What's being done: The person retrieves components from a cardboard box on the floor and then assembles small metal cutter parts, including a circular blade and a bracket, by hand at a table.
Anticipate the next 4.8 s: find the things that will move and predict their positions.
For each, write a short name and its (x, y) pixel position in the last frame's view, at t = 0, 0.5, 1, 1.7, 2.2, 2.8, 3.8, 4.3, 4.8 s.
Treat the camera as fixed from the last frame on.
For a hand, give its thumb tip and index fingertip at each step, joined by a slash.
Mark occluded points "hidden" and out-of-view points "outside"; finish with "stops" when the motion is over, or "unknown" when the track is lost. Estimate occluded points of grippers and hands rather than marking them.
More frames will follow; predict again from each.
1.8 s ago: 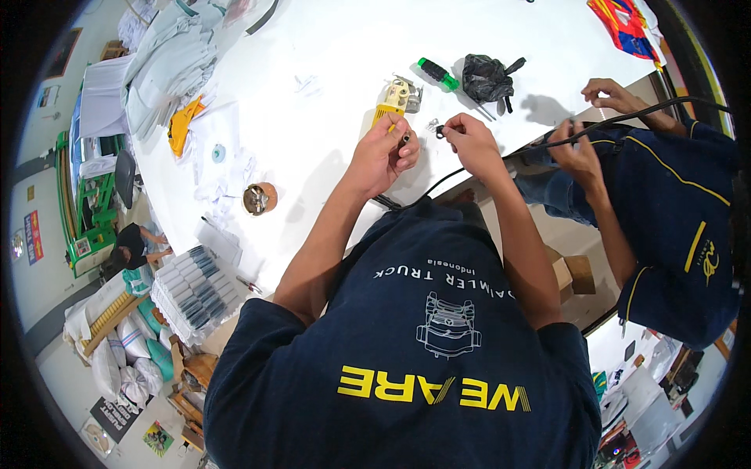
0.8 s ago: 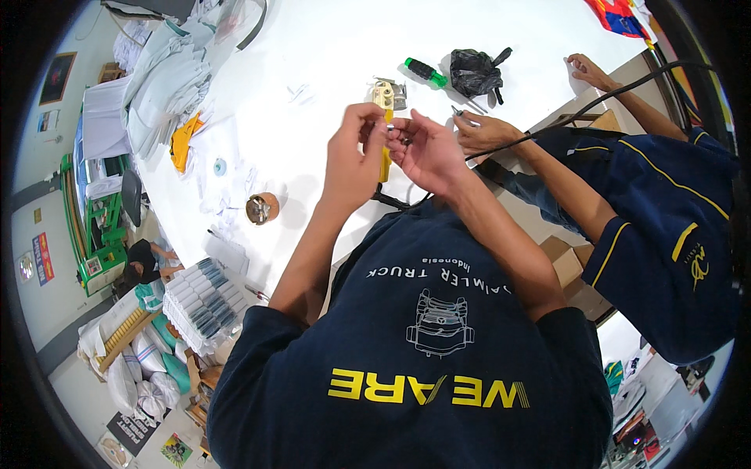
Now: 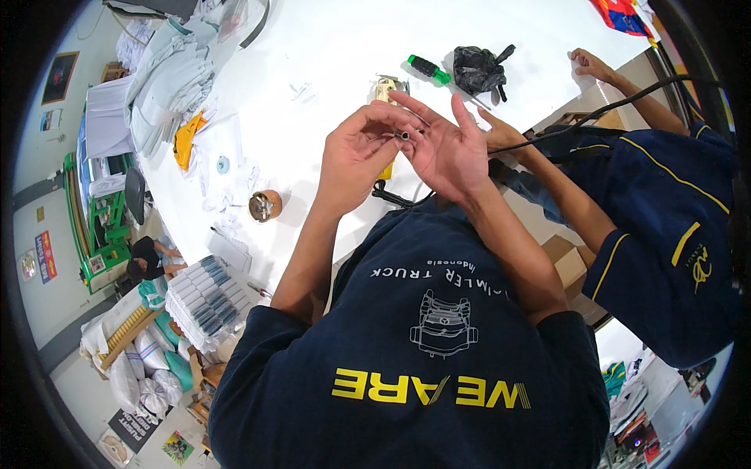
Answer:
small metal sleeve: (404, 136) (410, 137) (419, 143) (347, 158) hidden hidden (371, 166) (377, 163) (370, 136)
dark shaft with small grey wheel: hidden hidden hidden hidden (440, 130) (427, 158) (437, 163) (446, 162) (452, 145)
left hand: (396, 142)/(404, 119) (414, 142)/(415, 131) (417, 138)/(417, 132) (408, 149)/(392, 126) (404, 167)/(384, 147) (400, 138)/(394, 122) (419, 154)/(404, 118) (428, 158)/(420, 124) (392, 133)/(389, 97)
right hand: (463, 93)/(393, 97) (456, 98)/(394, 104) (437, 112)/(406, 119) (462, 106)/(465, 102) (447, 125)/(440, 123) (433, 172)/(437, 154) (430, 184)/(453, 154) (433, 178)/(454, 149) (446, 162)/(457, 139)

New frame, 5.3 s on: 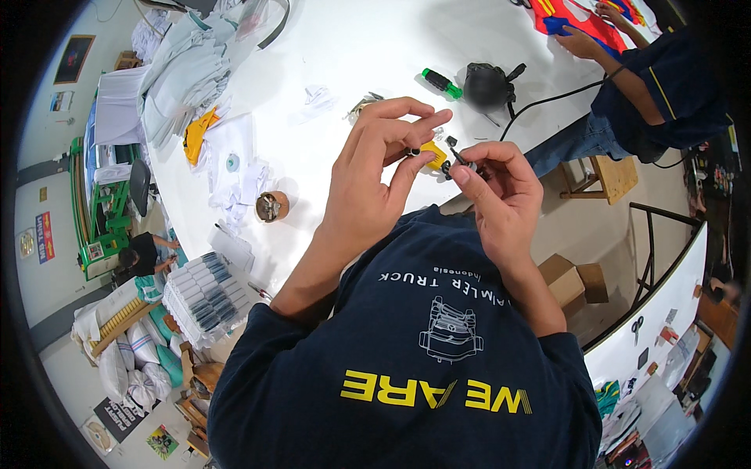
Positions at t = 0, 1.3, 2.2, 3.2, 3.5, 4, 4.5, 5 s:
small metal sleeve: (412, 151) (441, 178) (424, 154) (431, 170) (431, 173) (436, 175) (436, 172) (444, 181)
dark shaft with small grey wheel: (462, 159) (457, 180) (453, 169) (449, 175) (449, 172) (453, 175) (458, 172) (460, 179)
left hand: (424, 156)/(425, 129) (439, 188)/(442, 154) (415, 160)/(425, 140) (425, 170)/(435, 157) (425, 176)/(435, 162) (433, 182)/(436, 159) (438, 184)/(438, 152) (450, 196)/(448, 167)
right hand: (457, 173)/(467, 153) (458, 187)/(452, 165) (451, 181)/(456, 159) (439, 182)/(449, 165) (441, 182)/(455, 162) (444, 187)/(457, 167) (452, 185)/(463, 158) (458, 185)/(457, 165)

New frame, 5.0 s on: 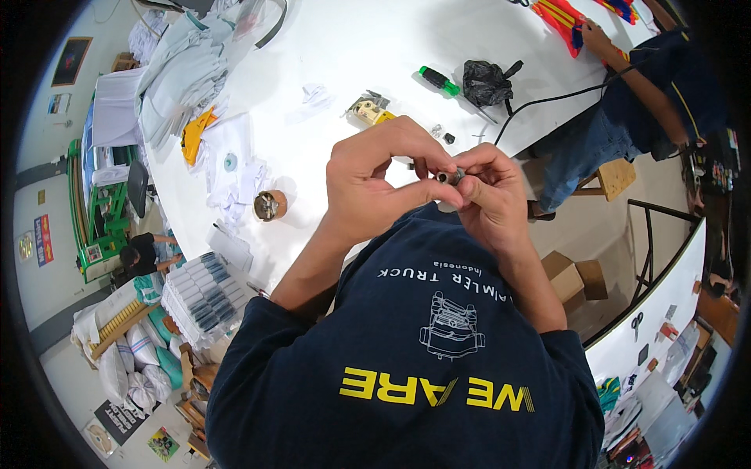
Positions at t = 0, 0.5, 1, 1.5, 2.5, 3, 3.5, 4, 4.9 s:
small metal sleeve: (444, 177) (441, 166) (514, 191) (526, 227) (490, 248) (484, 236) (491, 232) (527, 225) (412, 191)
tiny dark metal fastener: hidden hidden hidden hidden hidden (448, 204) hidden hidden (363, 184)
left hand: (449, 191)/(447, 163) (430, 175)/(434, 151) (390, 192)/(391, 189) (391, 198)/(393, 193) (449, 215)/(449, 215) (449, 207)/(448, 204) (455, 213)/(453, 211) (509, 226)/(508, 227) (364, 188)/(364, 183)
right hand: (457, 181)/(455, 161) (455, 162)/(441, 158) (523, 192)/(510, 186) (536, 230)/(529, 224) (493, 250)/(491, 246) (488, 238)/(485, 234) (494, 235)/(492, 231) (529, 229)/(529, 223) (422, 187)/(419, 182)

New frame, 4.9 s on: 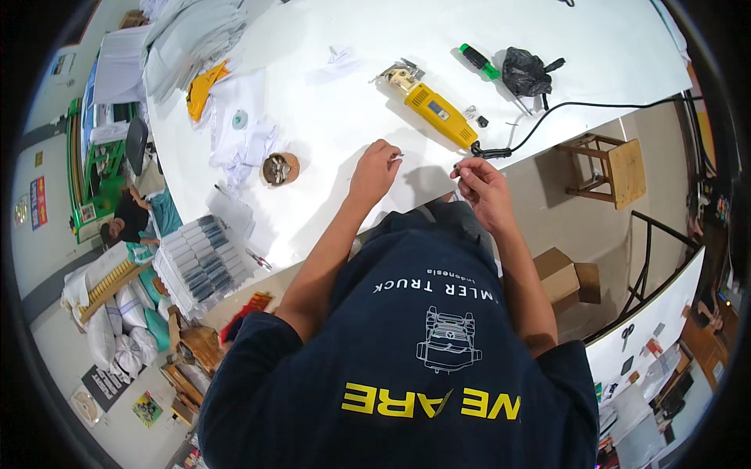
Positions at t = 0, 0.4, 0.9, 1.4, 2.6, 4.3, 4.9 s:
small metal sleeve: (454, 174) (448, 163) (444, 148) (433, 141) hidden hidden hidden
tiny dark metal fastener: (397, 156) (396, 153) hidden hidden hidden (405, 126) (411, 132)
left hand: (398, 160)/(398, 155) (401, 157)/(402, 146) (393, 148)/(392, 142) (401, 150)/(398, 141) (378, 138)/(374, 133) (397, 130)/(396, 115) (405, 135)/(404, 122)
right hand: (466, 170)/(462, 165) (458, 160)/(452, 154) (456, 147)/(447, 139) (439, 141)/(434, 135) (436, 133)/(431, 125) (443, 147)/(447, 137) (434, 147)/(441, 132)

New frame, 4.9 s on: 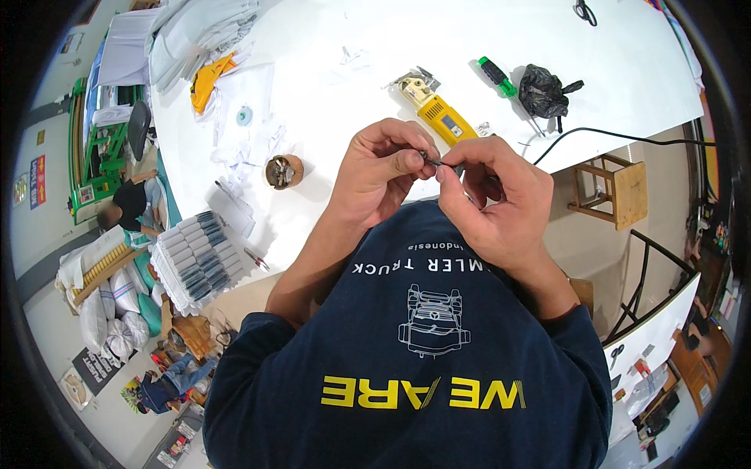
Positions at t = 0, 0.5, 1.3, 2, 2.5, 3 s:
dark shaft with small grey wheel: (448, 166) (449, 166) (454, 168) (457, 175) (461, 178) (467, 177)
tiny dark metal fastener: (424, 155) (429, 160) (438, 165) (439, 168) (440, 171) (447, 173)
left hand: (418, 158)/(417, 143) (427, 168)/(423, 151) (434, 172)/(436, 152) (431, 178)/(436, 154) (431, 178)/(435, 153) (436, 183)/(442, 158)
right hand: (446, 173)/(456, 160) (447, 173)/(457, 157) (455, 173)/(454, 157) (451, 189)/(466, 154) (453, 186)/(465, 167) (461, 181)/(462, 167)

